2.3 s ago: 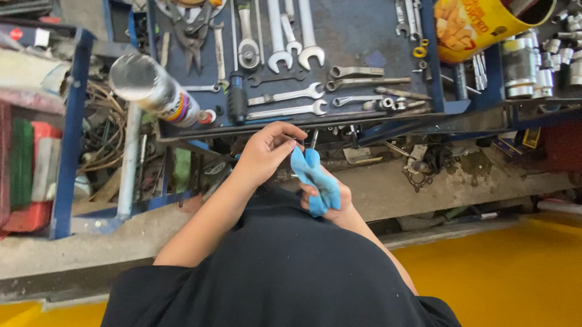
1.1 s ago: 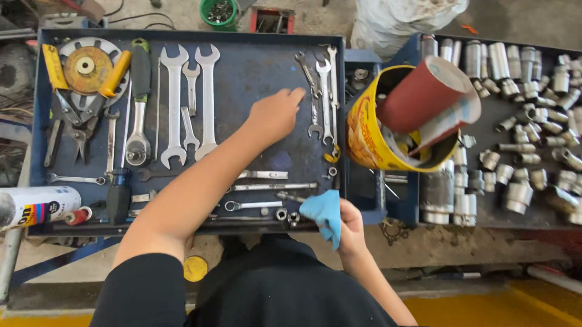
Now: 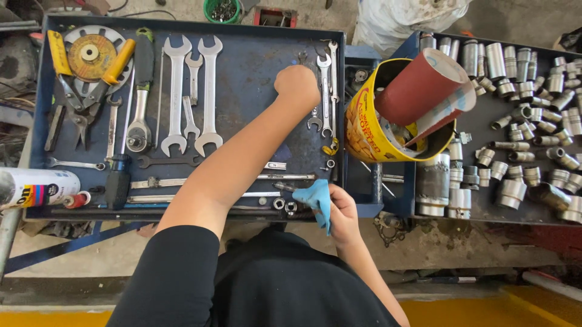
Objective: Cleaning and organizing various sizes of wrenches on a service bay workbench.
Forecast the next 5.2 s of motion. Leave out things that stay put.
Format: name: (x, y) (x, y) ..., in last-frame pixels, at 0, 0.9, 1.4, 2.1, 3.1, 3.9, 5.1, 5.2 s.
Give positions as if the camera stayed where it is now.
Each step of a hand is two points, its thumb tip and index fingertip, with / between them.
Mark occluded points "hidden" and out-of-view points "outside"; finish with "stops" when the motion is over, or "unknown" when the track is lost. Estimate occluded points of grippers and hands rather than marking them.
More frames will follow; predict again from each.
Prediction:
blue cleaning cloth: (316, 200) (207, 245) (132, 289) (116, 295) (123, 286) (173, 284) (297, 278) (300, 276)
small double open-ended wrench: (304, 60) (213, 240) (141, 289) (134, 299) (140, 291) (184, 286) (315, 281) (318, 280)
left hand: (306, 91)/(304, 87) (190, 269)/(197, 254) (136, 290)/(148, 267) (83, 276)/(95, 275) (126, 291)/(127, 281) (162, 289)/(153, 288) (281, 287)/(282, 276) (284, 287)/(286, 279)
right hand: (324, 198)/(318, 198) (221, 234)/(216, 232) (125, 302)/(120, 288) (129, 302)/(120, 294) (123, 297)/(120, 291) (192, 283)/(190, 283) (309, 280)/(307, 279) (312, 281)/(310, 278)

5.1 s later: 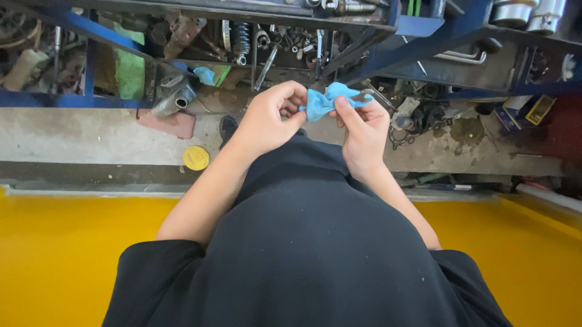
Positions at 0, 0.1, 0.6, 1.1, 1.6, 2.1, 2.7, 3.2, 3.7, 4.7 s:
blue cleaning cloth: (327, 100) (331, 99) (337, 90) (324, 86) (333, 110) (304, 102) (208, 78) (189, 61) (168, 33) (176, 43)
small double open-ended wrench: (350, 98) (354, 98) (373, 90) (371, 99) (357, 114) (325, 108) (221, 76) (206, 61) (195, 37) (192, 40)
left hand: (306, 114)/(308, 99) (310, 116)/(312, 106) (313, 103)/(313, 95) (306, 96)/(302, 79) (310, 114)/(312, 115) (279, 116)/(280, 108) (184, 92)/(185, 89) (165, 69)/(170, 70) (128, 48)/(125, 27) (161, 60)/(156, 58)
right hand: (342, 100)/(340, 100) (346, 99)/(343, 98) (365, 90)/(361, 91) (358, 98)/(353, 97) (349, 114)/(346, 109) (316, 108)/(313, 103) (228, 74)/(230, 72) (208, 61)/(210, 60) (208, 39)/(208, 34) (198, 57)/(202, 36)

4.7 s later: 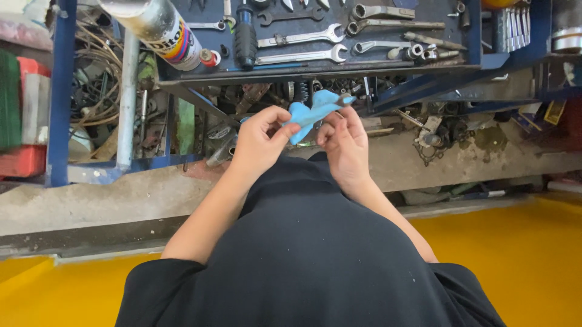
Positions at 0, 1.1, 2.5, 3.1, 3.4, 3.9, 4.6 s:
blue cleaning cloth: (314, 112) (416, 79) (448, 126) (427, 106) (425, 98) (417, 98) (403, 98)
small double open-ended wrench: (329, 107) (448, 66) (362, 60) (317, 30) (310, 28) (308, 32) (313, 28)
left hand: (296, 126)/(289, 125) (399, 140)/(403, 133) (320, 85)/(310, 87) (280, 38)/(279, 37) (280, 41)/(276, 38) stops
right hand: (343, 120)/(336, 103) (434, 80)/(432, 73) (442, 134)/(426, 134) (415, 109)/(401, 112) (411, 102)/(397, 105) (403, 99)/(389, 104) (394, 107)/(378, 110)

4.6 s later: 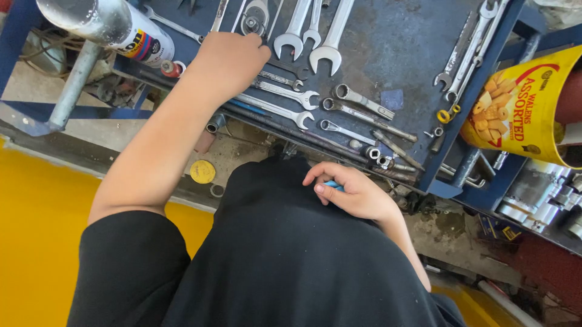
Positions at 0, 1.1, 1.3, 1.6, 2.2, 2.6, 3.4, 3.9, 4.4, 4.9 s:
blue cleaning cloth: (333, 185) (298, 134) (298, 134) (299, 134) (303, 134) (303, 135) (303, 135) (297, 181) (305, 186) (303, 192)
medium silver open-ended wrench: (280, 91) (276, 90) (276, 89) (277, 89) (276, 87) (274, 86) (273, 86) (270, 80) stops
left hand: (251, 63)/(258, 59) (247, 89)/(253, 78) (246, 87)/(253, 77) (244, 87)/(252, 77) (226, 93)/(237, 78) (230, 96)/(241, 80) (230, 96)/(240, 80) (280, 154)/(280, 143) (286, 130)/(291, 118) (278, 127)/(292, 110)
right hand: (320, 190)/(307, 184) (287, 138)/(307, 104) (287, 138)/(307, 104) (287, 137)/(307, 103) (290, 137)/(308, 105) (289, 137)/(308, 105) (289, 138)/(306, 107) (280, 188)/(277, 169) (288, 186)/(284, 174) (288, 190)/(286, 177)

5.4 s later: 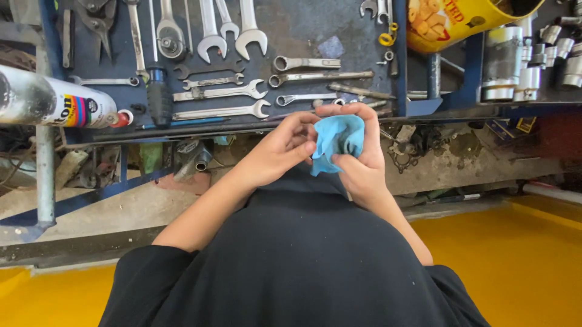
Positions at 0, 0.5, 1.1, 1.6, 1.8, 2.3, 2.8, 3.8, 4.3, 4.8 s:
blue cleaning cloth: (336, 141) (336, 121) (341, 127) (380, 117) (401, 114) (414, 124) (403, 128) (413, 115) (371, 119) (388, 114)
dark single-ended wrench with flat handle: (368, 6) (368, 6) (368, 6) (368, 6) (368, 6) outside outside outside (379, 96) (391, 112)
left hand: (313, 142)/(320, 120) (316, 119)/(318, 102) (330, 87)/(325, 73) (355, 74)/(354, 49) (351, 31)/(345, 30) (365, 9)/(359, 7) (356, 20)/(349, 12) (336, 11)/(330, 14) (368, 126)/(365, 124) (383, 140)/(379, 129)
right hand: (335, 160)/(345, 108) (349, 123)/(333, 98) (362, 122)/(336, 120) (400, 112)/(381, 105) (428, 113)/(404, 101) (424, 113)/(405, 110) (421, 136)/(410, 132) (418, 118)/(402, 104) (370, 115)/(368, 109) (390, 113)/(384, 109)

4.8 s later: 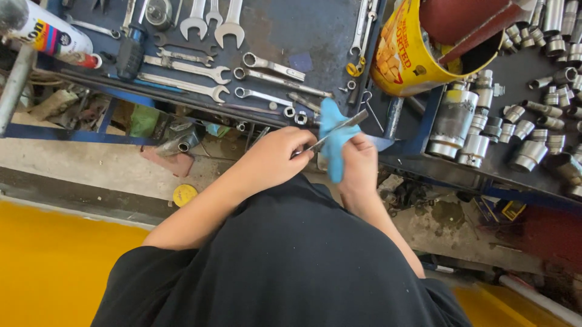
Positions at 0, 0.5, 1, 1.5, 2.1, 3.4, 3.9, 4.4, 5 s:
blue cleaning cloth: (336, 136) (307, 177) (241, 192) (202, 192) (188, 199) (194, 209) (206, 197) (215, 193) (267, 161)
dark single-ended wrench with flat handle: (331, 134) (305, 154) (198, 174) (140, 182) (110, 189) (134, 184) (138, 184) (184, 190) (267, 140)
left hand: (312, 157)/(315, 146) (304, 163)/(305, 151) (197, 159)/(209, 159) (136, 170)/(150, 166) (105, 175)/(120, 172) (125, 173)/(137, 169) (132, 171)/(148, 169) (180, 188)/(199, 176) (244, 166)/(249, 171)
right hand: (337, 136)/(333, 131) (305, 171)/(300, 158) (242, 199)/(237, 191) (201, 193)/(199, 184) (187, 201)/(183, 194) (195, 199)/(190, 200) (204, 199)/(199, 189) (211, 197)/(211, 192) (267, 149)/(262, 141)

